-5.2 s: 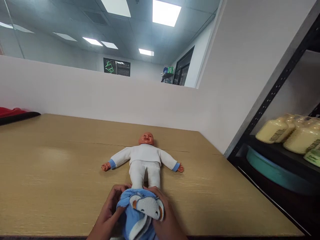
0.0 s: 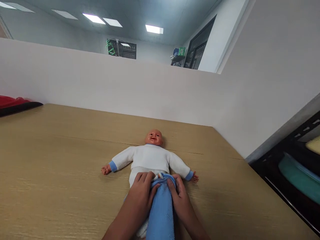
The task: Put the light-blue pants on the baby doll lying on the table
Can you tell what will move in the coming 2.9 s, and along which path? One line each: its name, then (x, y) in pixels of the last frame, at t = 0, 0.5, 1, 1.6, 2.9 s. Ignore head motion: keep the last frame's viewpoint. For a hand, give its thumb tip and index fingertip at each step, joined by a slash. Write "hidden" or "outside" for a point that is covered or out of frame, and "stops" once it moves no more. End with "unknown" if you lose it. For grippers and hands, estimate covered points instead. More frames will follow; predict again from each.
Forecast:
light-blue doll pants: (162, 208) (158, 208) (157, 202) (154, 191) (148, 178)
left hand: (156, 182)/(157, 180) (158, 180)/(155, 177) (150, 181)/(147, 173) (135, 168)/(131, 173) (144, 155)/(144, 156)
right hand: (169, 179)/(167, 181) (164, 173)/(164, 176) (166, 181)/(164, 182) (169, 170)/(168, 173) (160, 156)/(159, 157)

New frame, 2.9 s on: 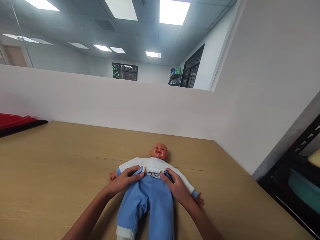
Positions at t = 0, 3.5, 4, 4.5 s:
light-blue doll pants: (149, 200) (161, 199) stops
baby doll in white outfit: (154, 172) (158, 179) (157, 178) (156, 177)
left hand: (144, 174)/(144, 175) (146, 181)/(147, 185) unknown

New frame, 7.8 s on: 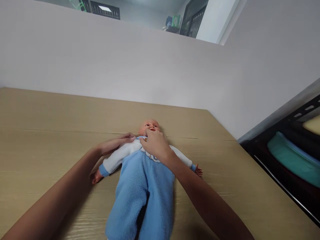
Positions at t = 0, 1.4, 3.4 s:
left hand: (137, 140)/(136, 141) (172, 161)/(170, 161) (152, 142)/(156, 139)
right hand: (141, 138)/(144, 137) (191, 164)/(192, 154) (170, 165)/(165, 151)

